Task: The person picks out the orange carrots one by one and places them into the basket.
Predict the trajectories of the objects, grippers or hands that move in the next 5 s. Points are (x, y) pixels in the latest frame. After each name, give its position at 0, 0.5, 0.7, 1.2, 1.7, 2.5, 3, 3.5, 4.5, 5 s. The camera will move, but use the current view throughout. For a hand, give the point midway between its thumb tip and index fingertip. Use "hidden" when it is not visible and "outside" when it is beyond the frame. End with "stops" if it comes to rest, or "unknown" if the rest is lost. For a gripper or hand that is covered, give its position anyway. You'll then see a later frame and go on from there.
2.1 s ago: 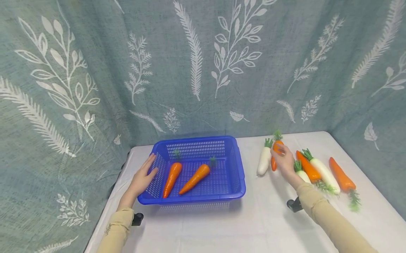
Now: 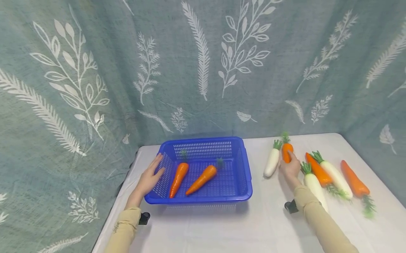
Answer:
orange toy carrot: (287, 155) (288, 156) (288, 155) (288, 154) (286, 151) (290, 144) (285, 145) (273, 145) (247, 148) (237, 151)
right hand: (276, 156) (277, 156) (278, 156) (279, 156) (278, 153) (282, 145) (277, 145) (265, 145) (241, 148) (231, 150)

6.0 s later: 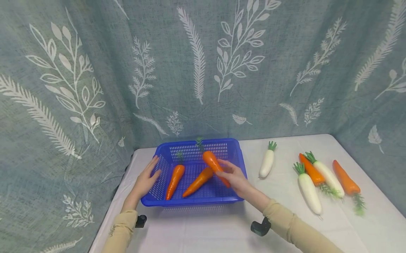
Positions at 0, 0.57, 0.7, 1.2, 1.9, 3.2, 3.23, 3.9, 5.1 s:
orange toy carrot: (214, 165) (204, 171) (202, 173) (198, 182) (196, 192) stops
right hand: (208, 165) (198, 171) (197, 173) (193, 181) (193, 190) (196, 193) (196, 192) (196, 191) (192, 181)

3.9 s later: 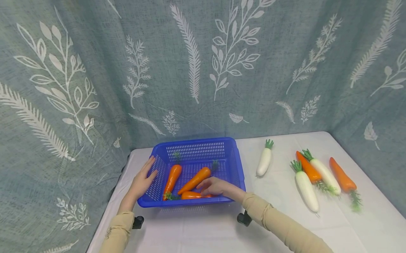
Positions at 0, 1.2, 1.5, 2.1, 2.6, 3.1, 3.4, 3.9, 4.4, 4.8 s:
right hand: (193, 191) (188, 181) (187, 179) (189, 178) (196, 179) (211, 175) (220, 168) (241, 163) (267, 157) (284, 155)

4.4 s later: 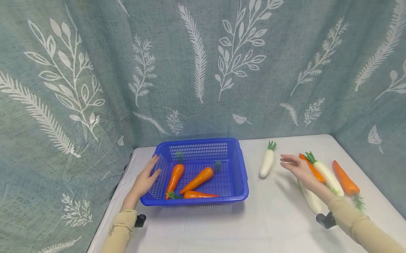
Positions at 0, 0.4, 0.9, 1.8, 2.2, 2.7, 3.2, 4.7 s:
orange toy carrot: (313, 170) (313, 170) (313, 170) (305, 171) (305, 171) (305, 170) (305, 170) (306, 163)
right hand: (270, 158) (287, 157) (298, 161) (293, 167) (292, 167) (292, 167) (292, 167) (295, 158)

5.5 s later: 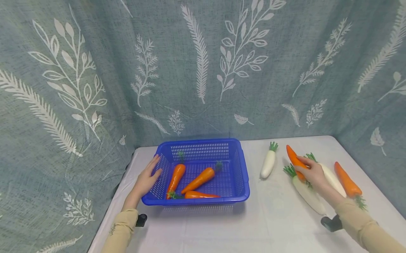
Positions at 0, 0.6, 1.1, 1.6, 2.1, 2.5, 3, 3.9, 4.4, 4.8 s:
orange toy carrot: (298, 164) (288, 162) (280, 161) (274, 162) (266, 161) (260, 160) (252, 158) (228, 159) (219, 160) (212, 162)
right hand: (285, 160) (276, 158) (269, 158) (262, 158) (255, 158) (249, 157) (241, 155) (218, 157) (209, 158) (202, 160)

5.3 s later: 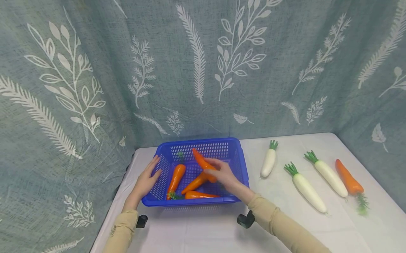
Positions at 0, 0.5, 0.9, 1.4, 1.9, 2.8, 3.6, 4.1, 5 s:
orange toy carrot: (206, 166) (198, 173) (198, 182) (198, 187) (197, 187) (201, 189) stops
right hand: (196, 164) (189, 171) (188, 180) (189, 186) (190, 187) (194, 185) (192, 180) (192, 178) (190, 173)

